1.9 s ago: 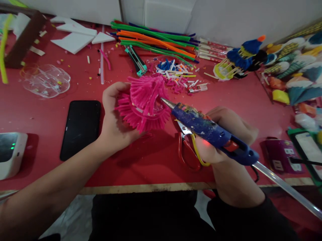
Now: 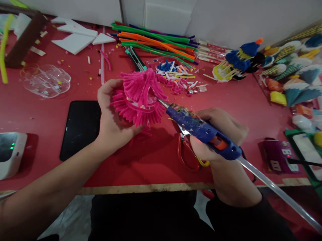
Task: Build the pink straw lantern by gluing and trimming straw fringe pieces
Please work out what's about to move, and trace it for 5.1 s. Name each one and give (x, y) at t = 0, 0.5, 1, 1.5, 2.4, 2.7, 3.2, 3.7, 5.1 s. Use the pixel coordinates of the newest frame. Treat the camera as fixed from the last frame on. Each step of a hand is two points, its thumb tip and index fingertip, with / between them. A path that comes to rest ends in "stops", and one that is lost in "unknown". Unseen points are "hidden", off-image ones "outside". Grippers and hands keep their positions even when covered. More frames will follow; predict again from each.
pink fringed lantern: (139, 99) (135, 94) (120, 83) (122, 83) (137, 99) (139, 106) (144, 111) (148, 113) (153, 120)
blue hot glue gun: (202, 131) (206, 129) (211, 125) (216, 121) stops
short pink fringe piece: hidden hidden hidden hidden (176, 127) (179, 119) (191, 141) (187, 138) (170, 121)
left hand: (151, 141)/(125, 83) (147, 137)/(114, 81) (141, 113)/(102, 78) (140, 112)/(103, 79) (150, 129)/(119, 88) (153, 141)/(121, 89) (153, 138)/(120, 97) (159, 142)/(132, 95) (158, 148)/(146, 101)
right hand: (196, 130)/(196, 130) (195, 129)/(194, 122) unknown

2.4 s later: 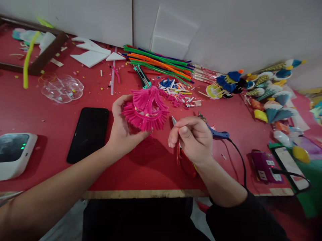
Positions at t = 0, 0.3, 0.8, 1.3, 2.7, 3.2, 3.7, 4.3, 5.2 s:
pink fringed lantern: (146, 110) (148, 116) (153, 120) (155, 122) (160, 128) (160, 129) (157, 125) stops
short pink fringe piece: (180, 135) (183, 128) (193, 146) (190, 143) (175, 130) (173, 130) (171, 128) stops
left hand: (155, 136)/(133, 100) (158, 147)/(136, 102) (158, 144)/(136, 108) (162, 148)/(146, 107) (162, 153)/(156, 112) (162, 152)/(157, 114) (160, 155)/(150, 109) stops
right hand: (180, 130)/(178, 128) (180, 134)/(182, 124) (184, 152)/(185, 147) (189, 149)/(202, 141) (179, 130)/(178, 130) (178, 128)/(179, 130) (169, 139)/(176, 127) (165, 139)/(174, 125) (164, 137)/(178, 125)

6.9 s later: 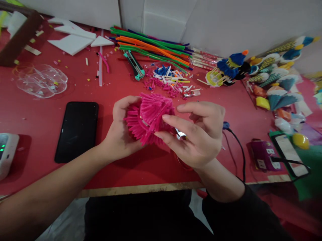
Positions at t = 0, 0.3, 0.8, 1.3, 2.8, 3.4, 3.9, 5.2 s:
pink fringed lantern: (150, 119) (149, 118) (123, 88) (125, 89) (143, 107) (146, 110) stops
short pink fringe piece: hidden hidden hidden hidden (179, 115) (171, 111) (166, 114) (164, 116)
left hand: (154, 148)/(139, 101) (154, 153)/(138, 99) (143, 121)/(98, 83) (144, 122)/(103, 84) (150, 149)/(120, 92) (153, 148)/(126, 94) (154, 148)/(126, 95) (153, 152)/(130, 92)
right hand: (158, 129)/(163, 121) (158, 134)/(165, 120) (145, 142)/(145, 142) (145, 139)/(145, 140) (176, 118)/(181, 109) (170, 119)/(172, 115) (167, 118)/(172, 118) (166, 127)/(162, 129)

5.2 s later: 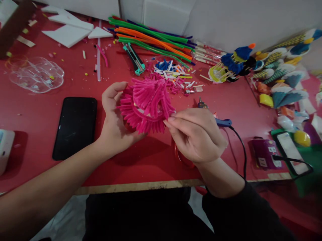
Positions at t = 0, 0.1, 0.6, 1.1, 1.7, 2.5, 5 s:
pink fringed lantern: (146, 105) (146, 105) (148, 107) (148, 108) (149, 109) (151, 111) (143, 102)
blue hot glue gun: (215, 118) (215, 118) (215, 118) (215, 118) (215, 118) (215, 118) (215, 132)
left hand: (153, 150)/(129, 86) (154, 148)/(132, 87) (152, 149)/(130, 89) (144, 150)/(126, 90) (146, 156)/(128, 90) (149, 154)/(131, 92) (152, 146)/(122, 85)
right hand: (167, 124)/(163, 126) (167, 125)/(163, 125) (166, 123)/(166, 129) (169, 121)/(166, 119) (171, 120)/(168, 119) (171, 120)/(174, 133) (228, 138)/(220, 133)

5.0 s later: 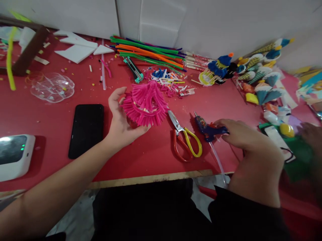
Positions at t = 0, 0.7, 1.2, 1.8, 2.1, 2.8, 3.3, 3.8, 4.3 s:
pink fringed lantern: (145, 104) (146, 106) (150, 111) (151, 112) (152, 112) (151, 113) (151, 112) (150, 111) (149, 109)
blue hot glue gun: (209, 129) (244, 91) (210, 133) (200, 138) (200, 138) (199, 138) (201, 140) (202, 141) (203, 137)
left hand: (154, 141)/(129, 92) (153, 142)/(129, 92) (154, 145)/(137, 95) (154, 147)/(141, 96) (155, 144)/(142, 97) (154, 147)/(140, 98) (153, 142)/(140, 97) (153, 136)/(141, 94) (155, 137)/(141, 94)
right hand: (221, 133)/(213, 129) (216, 106)/(216, 111) (189, 133)/(187, 131) (189, 137)/(188, 134) unknown

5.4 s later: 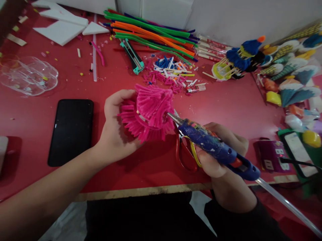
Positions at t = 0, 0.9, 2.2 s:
pink fringed lantern: (148, 112) (146, 110) (142, 105)
blue hot glue gun: (216, 147) (217, 147) (210, 144)
left hand: (155, 156)/(134, 92) (155, 151)/(131, 91) (155, 147)/(127, 87)
right hand: (198, 146)/(201, 148) (200, 146)/(200, 145) (197, 146)/(196, 143)

